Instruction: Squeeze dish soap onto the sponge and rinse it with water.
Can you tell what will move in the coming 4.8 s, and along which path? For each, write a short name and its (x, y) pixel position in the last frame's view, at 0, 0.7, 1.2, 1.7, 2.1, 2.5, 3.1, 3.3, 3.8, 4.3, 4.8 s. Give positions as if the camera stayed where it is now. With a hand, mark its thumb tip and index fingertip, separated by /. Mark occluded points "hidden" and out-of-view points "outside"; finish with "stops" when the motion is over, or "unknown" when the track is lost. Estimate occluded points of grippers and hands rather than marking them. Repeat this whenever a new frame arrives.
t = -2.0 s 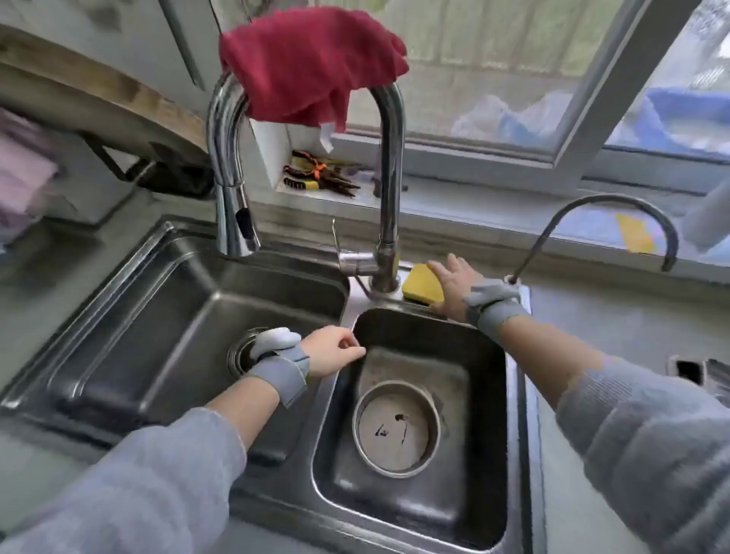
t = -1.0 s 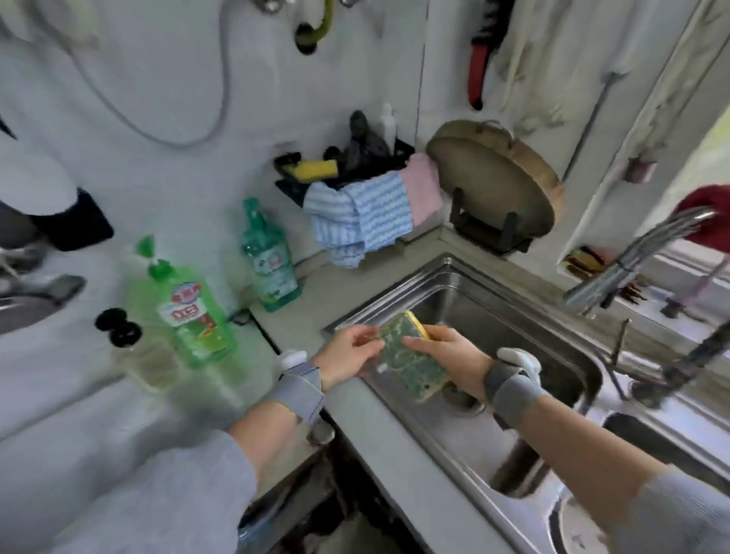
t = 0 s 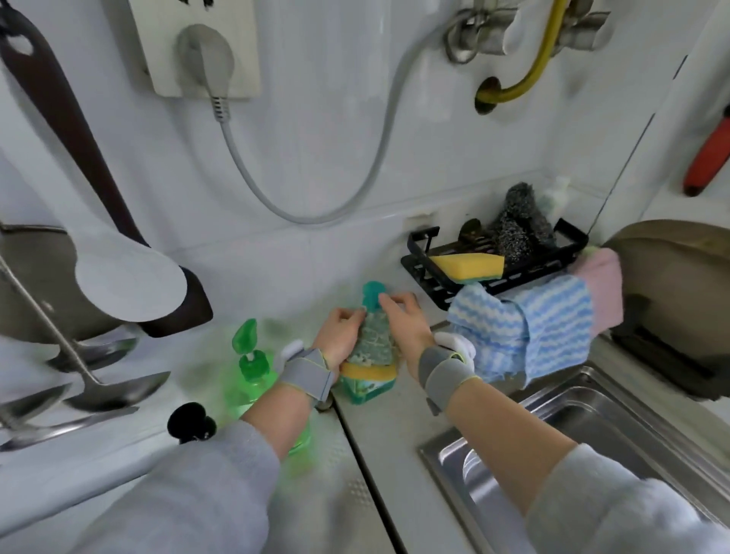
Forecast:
yellow and green sponge: (372, 347) (374, 347) (377, 347) (381, 346) (374, 345) (378, 348) (371, 359) (392, 386) outside outside outside
left hand: (366, 308)/(367, 316) (372, 292)/(383, 303) (373, 294)/(384, 302) (375, 297)/(386, 308) (374, 295)/(383, 311) (373, 299)/(383, 312) (362, 310)/(375, 313) (377, 332)/(396, 332) (661, 547)/outside outside outside
right hand: (380, 295)/(383, 301) (367, 288)/(358, 297) (370, 289)/(361, 296) (370, 289)/(362, 296) (369, 287)/(362, 296) (368, 289)/(361, 300) (390, 293)/(381, 292) (418, 341)/(396, 351) outside outside outside

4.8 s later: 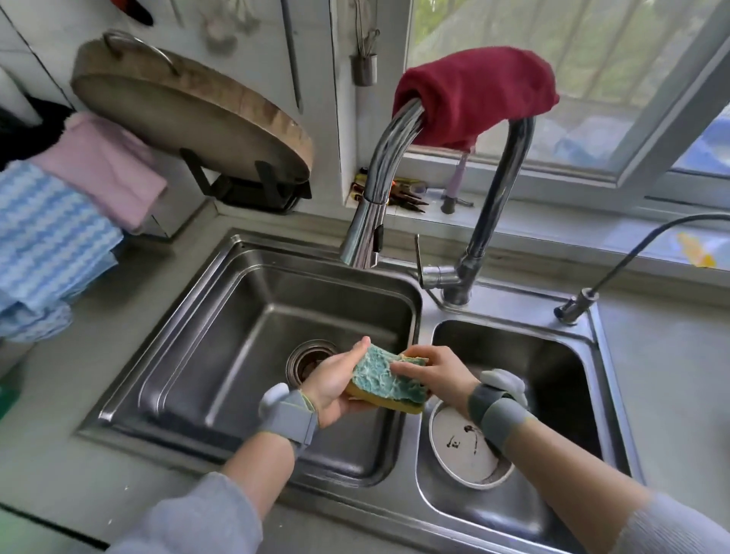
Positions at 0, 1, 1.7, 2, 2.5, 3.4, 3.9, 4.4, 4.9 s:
yellow and green sponge: (389, 378) (360, 360) (366, 350) (372, 327) (349, 347) (338, 358) (343, 355) (346, 358) (366, 369)
left hand: (368, 340)/(386, 360) (336, 333)/(352, 343) (344, 331)/(360, 341) (349, 306)/(363, 315) (324, 315)/(357, 335) (339, 348)/(353, 347) (356, 339)/(366, 342) (354, 342)/(366, 346) (373, 351)/(388, 355)
right hand: (389, 369)/(394, 372) (406, 295)/(405, 264) (378, 346)/(386, 361) (384, 320)/(391, 334) (370, 335)/(366, 335) (349, 355)/(348, 356) (353, 348)/(352, 351) (360, 351)/(358, 351) (380, 358)/(377, 360)

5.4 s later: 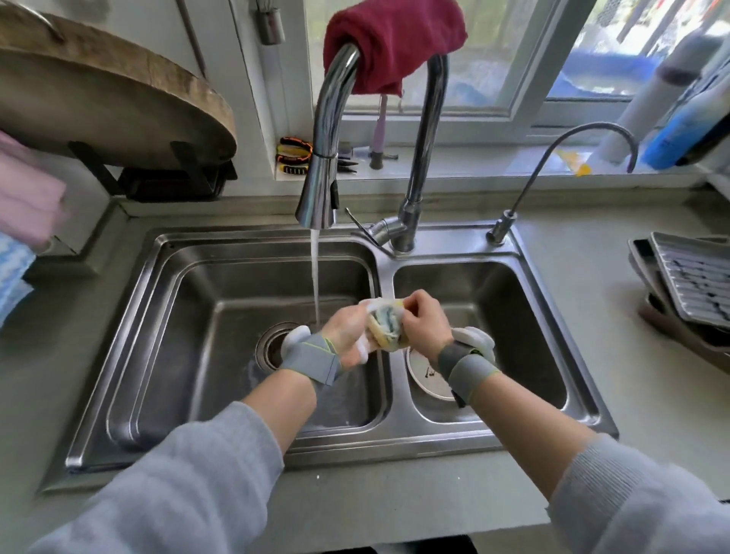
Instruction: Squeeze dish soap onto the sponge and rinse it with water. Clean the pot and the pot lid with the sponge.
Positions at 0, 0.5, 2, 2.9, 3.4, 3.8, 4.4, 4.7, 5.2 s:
yellow and green sponge: (386, 323) (460, 307) (479, 320) (460, 292) (463, 299) (468, 302) (473, 297) (475, 301) (469, 325)
small round metal pot: (443, 368) (443, 368) (443, 363) (427, 330) (420, 344) (419, 349) (432, 352) (432, 354) (420, 364)
left hand: (390, 307)/(402, 309) (464, 293)/(471, 293) (424, 370)/(408, 373) (381, 324)/(389, 324) (368, 328)/(377, 330) (373, 334)/(380, 336) (379, 340)/(389, 344) (378, 342)/(389, 346) (380, 356)/(382, 361)
right hand: (400, 310)/(398, 311) (470, 297)/(471, 295) (470, 306)/(468, 308) (450, 297)/(451, 285) (448, 316)/(444, 298) (445, 314)/(444, 300) (473, 290)/(465, 288) (475, 283)/(463, 284) (465, 319)/(466, 306)

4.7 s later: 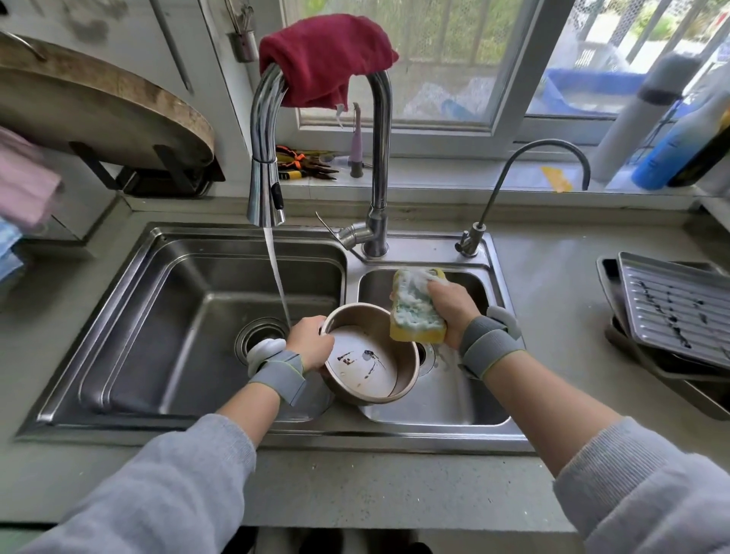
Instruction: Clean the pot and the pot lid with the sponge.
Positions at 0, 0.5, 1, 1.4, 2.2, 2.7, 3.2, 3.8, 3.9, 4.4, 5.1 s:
yellow and green sponge: (416, 305) (406, 328) (349, 394) (359, 357) (356, 399) (340, 400) (348, 371) (357, 373) (337, 368) (327, 380) (385, 409)
small round metal pot: (370, 353) (359, 362) (354, 380) (357, 381) (362, 380) stops
left hand: (322, 337)/(326, 340) (320, 350)/(324, 355) (313, 364)/(311, 371) (315, 359)/(308, 372) (313, 368)/(312, 354) (315, 368)/(314, 357) (317, 372)/(315, 352) (318, 372)/(315, 353) (320, 363)/(315, 357) (313, 363)/(308, 365) (321, 371)/(319, 361)
right hand: (415, 287)/(409, 288) (403, 321)/(406, 310) (361, 397)/(351, 376) (374, 378)/(362, 350) (369, 392)/(358, 392) (356, 398)/(343, 398) (360, 375)/(350, 368) (371, 375)/(363, 368) (346, 375)/(337, 366) (334, 386)/(327, 381) (382, 407)/(385, 391)

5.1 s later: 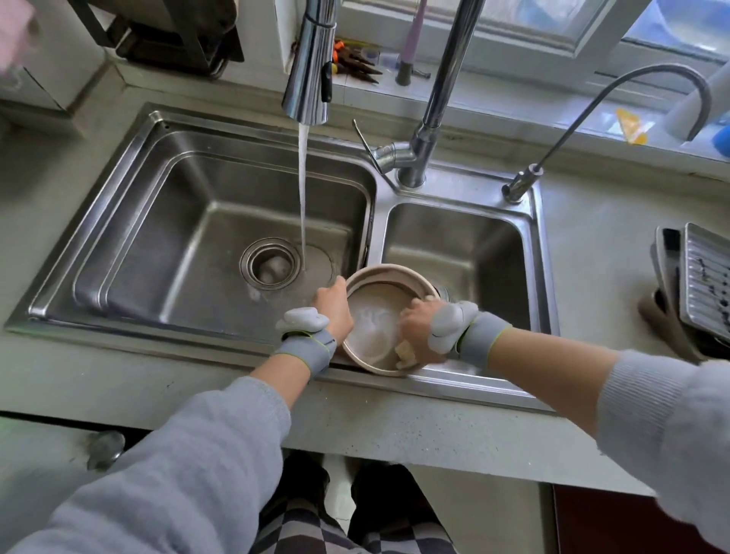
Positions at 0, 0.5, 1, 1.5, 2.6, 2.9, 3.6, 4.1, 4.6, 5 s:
yellow and green sponge: (405, 352) (396, 358) (405, 312) (380, 346) (379, 325) (371, 313) (370, 297) (386, 286) (418, 273) (414, 275)
small round metal pot: (389, 320) (395, 320) (395, 321) (397, 321) (369, 292) (361, 278) (380, 260) (398, 248) (394, 262) (399, 251)
left hand: (342, 304)/(339, 294) (347, 304)/(342, 290) (349, 304)/(345, 293) (349, 302)/(347, 291) (331, 254)/(338, 250) (338, 233)/(349, 230) (347, 282)/(340, 257) (357, 257)/(357, 235) (359, 242)/(368, 234) (360, 229)/(372, 223)
right hand: (403, 350)/(406, 334) (405, 358)/(408, 345) (406, 317)/(400, 303) (392, 356)/(382, 346) (406, 335)/(390, 329) (411, 336)/(402, 331) (394, 309)/(396, 320) (417, 303)/(413, 305) (455, 281)/(452, 289) (451, 285)/(445, 292)

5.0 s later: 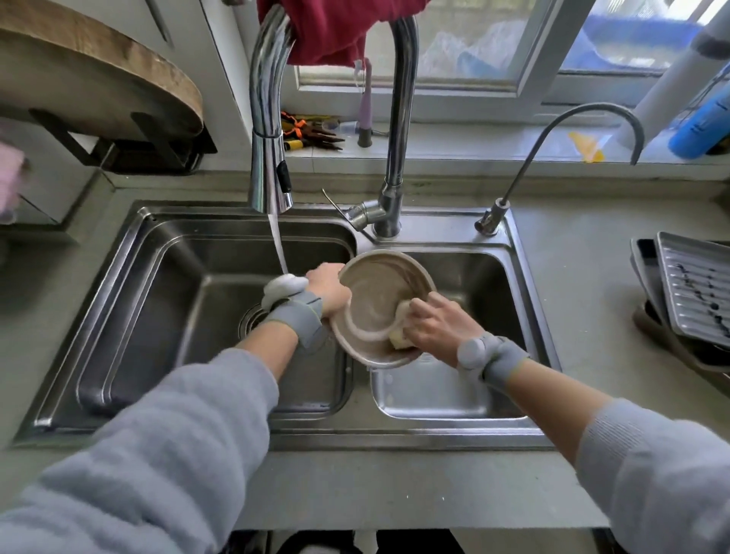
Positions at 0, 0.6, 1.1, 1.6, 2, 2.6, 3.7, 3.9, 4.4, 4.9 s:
yellow and green sponge: (403, 327) (383, 337) (403, 342) (446, 278) (442, 280) (422, 227) (428, 303) (426, 292) (368, 254) (382, 281)
small round metal pot: (382, 308) (399, 294) (382, 312) (423, 245) (406, 257) (393, 282) (380, 250) (373, 252) (379, 295) (373, 277)
left hand: (341, 294)/(352, 287) (355, 306)/(361, 270) (335, 301)/(350, 294) (391, 302)/(371, 213) (412, 299)/(396, 296) (391, 243)/(387, 275) (405, 267)/(407, 267) (395, 259)/(395, 271) (351, 263)/(373, 265) (334, 254)/(356, 255)
right hand: (440, 331)/(435, 340) (424, 351)/(413, 351) (447, 346)/(446, 347) (454, 298)/(460, 291) (455, 291)/(453, 282) (431, 232)/(407, 231) (419, 282)/(397, 278) (425, 274)/(396, 293) (375, 270)/(360, 257) (401, 288)/(393, 302)

